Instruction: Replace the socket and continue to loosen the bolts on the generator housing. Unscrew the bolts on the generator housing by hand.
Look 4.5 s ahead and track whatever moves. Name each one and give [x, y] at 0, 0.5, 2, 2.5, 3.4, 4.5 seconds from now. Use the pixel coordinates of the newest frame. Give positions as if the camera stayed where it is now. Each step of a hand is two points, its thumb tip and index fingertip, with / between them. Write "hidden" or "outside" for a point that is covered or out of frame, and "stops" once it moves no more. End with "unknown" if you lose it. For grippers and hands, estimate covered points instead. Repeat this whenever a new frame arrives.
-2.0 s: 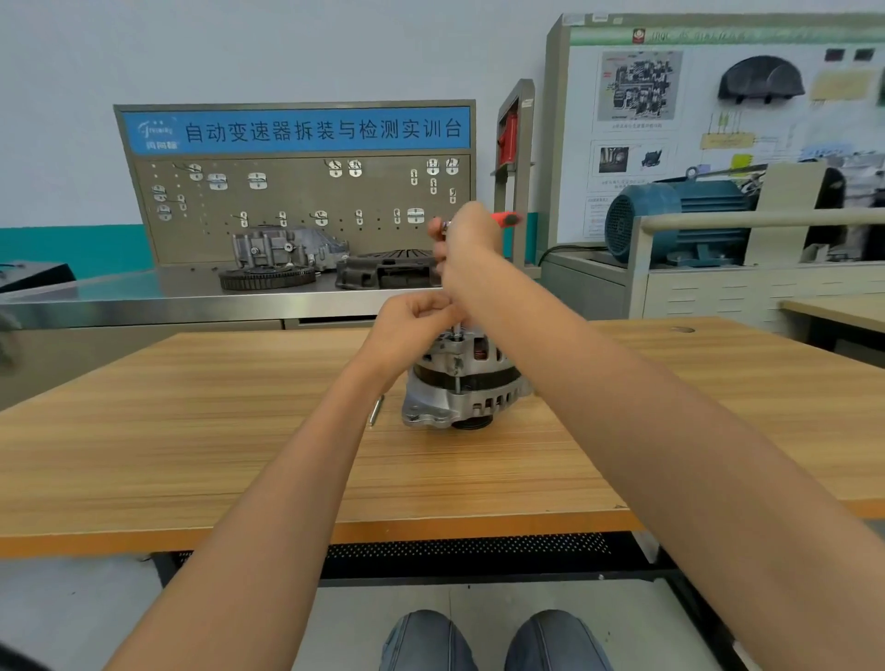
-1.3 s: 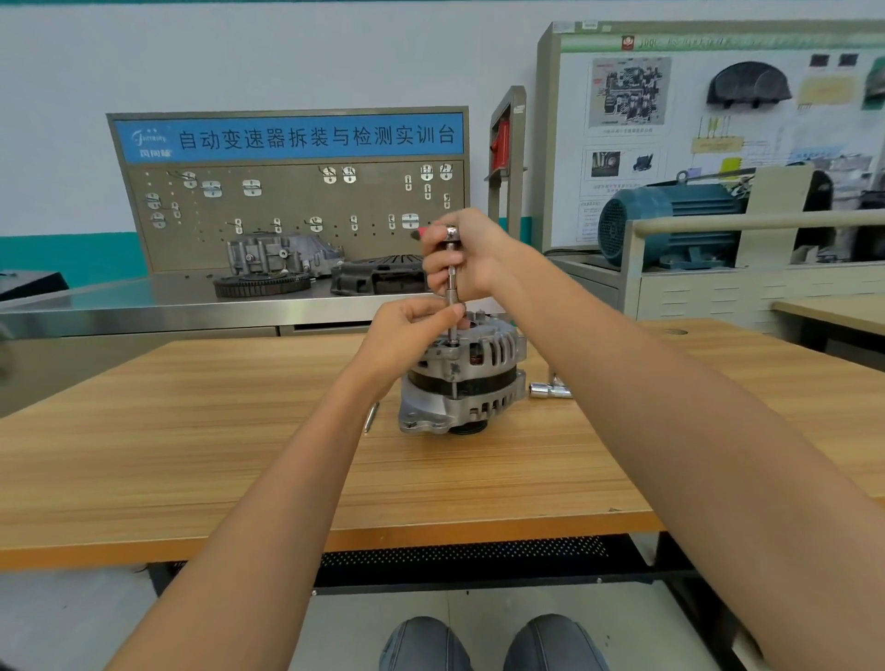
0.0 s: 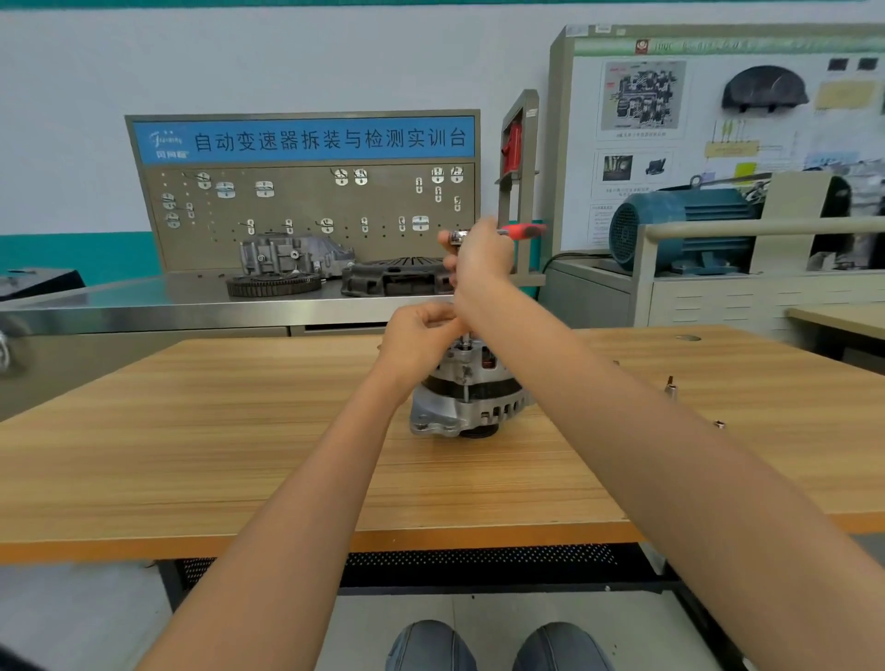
red-handled ratchet wrench: [509, 231] [541, 234] [544, 241] [544, 237] [600, 259] hidden
chrome extension bar with socket: [465, 332] [463, 293] stops
right hand: [476, 232]/[462, 234] [462, 224]/[443, 253] [466, 218]/[468, 250] [460, 234]/[466, 245] [528, 248]/[532, 265] [565, 410]/[562, 406]

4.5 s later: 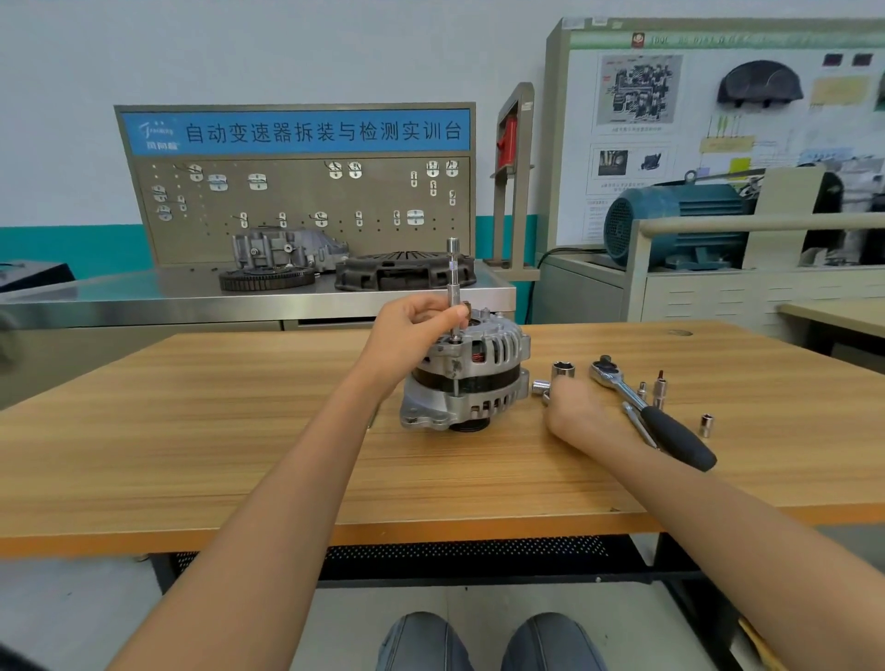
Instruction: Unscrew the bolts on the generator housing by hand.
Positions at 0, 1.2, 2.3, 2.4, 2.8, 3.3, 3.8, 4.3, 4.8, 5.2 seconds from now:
right hand: [556, 404]/[554, 400] [447, 283]/[453, 285] [451, 290]/[442, 299] [451, 290]/[437, 291] [440, 294]/[444, 299] [452, 289]/[438, 279] [452, 289]/[436, 288] [451, 288]/[440, 292] [441, 288]/[443, 297] [457, 285]/[434, 287]

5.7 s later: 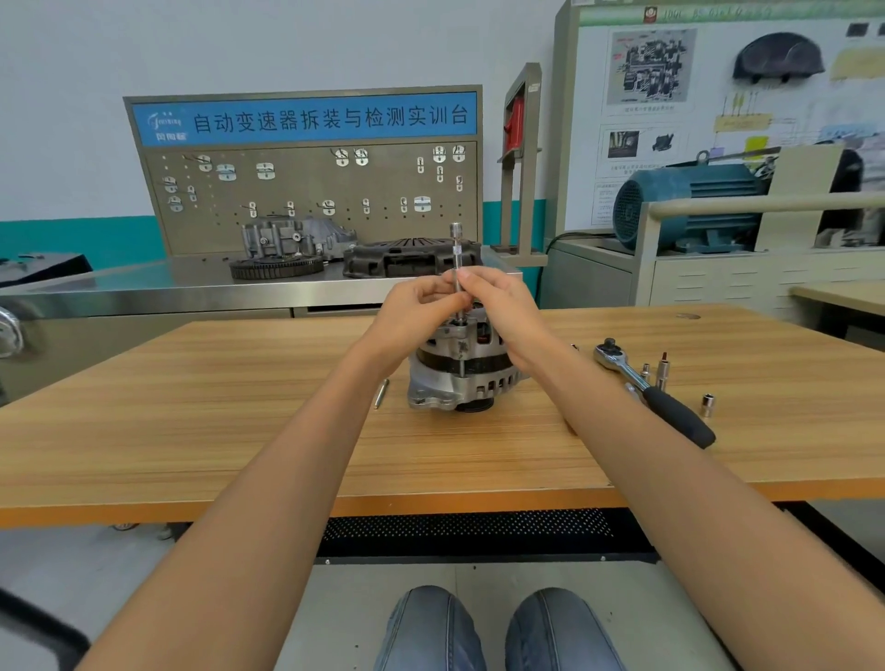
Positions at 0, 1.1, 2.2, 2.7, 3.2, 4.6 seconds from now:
left hand: [471, 293]/[477, 291] [477, 294]/[468, 294] [472, 293]/[458, 295] [468, 296]/[475, 294] stops

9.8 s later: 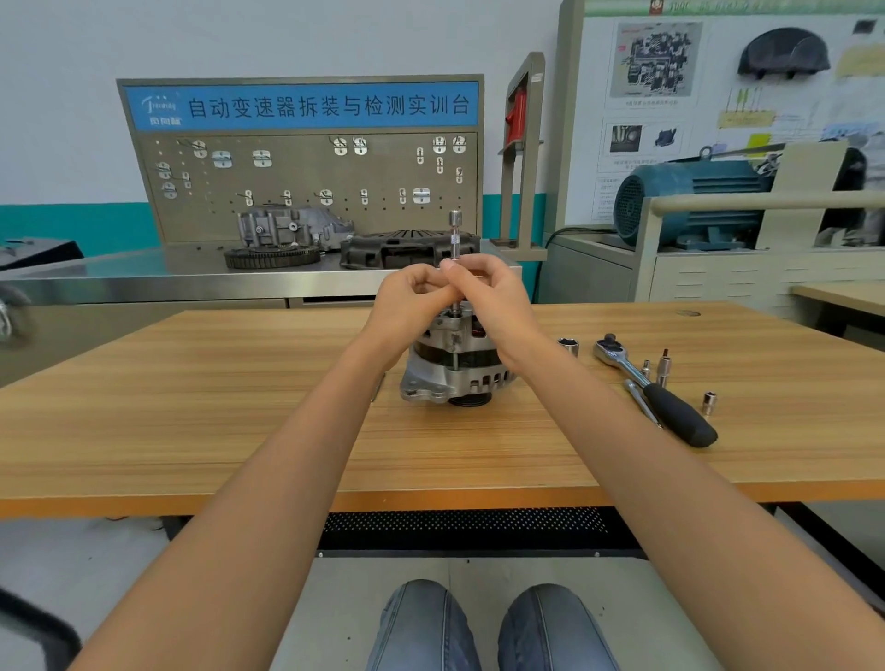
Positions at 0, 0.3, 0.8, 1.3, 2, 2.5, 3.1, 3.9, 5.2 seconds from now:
right hand: [443, 262]/[447, 258] [452, 264]/[441, 266] [447, 262]/[447, 263] [440, 261]/[447, 266] [448, 260]/[442, 265] [438, 265]/[449, 278] [436, 269]/[451, 290] [446, 269]/[442, 277] [443, 268]/[443, 270]

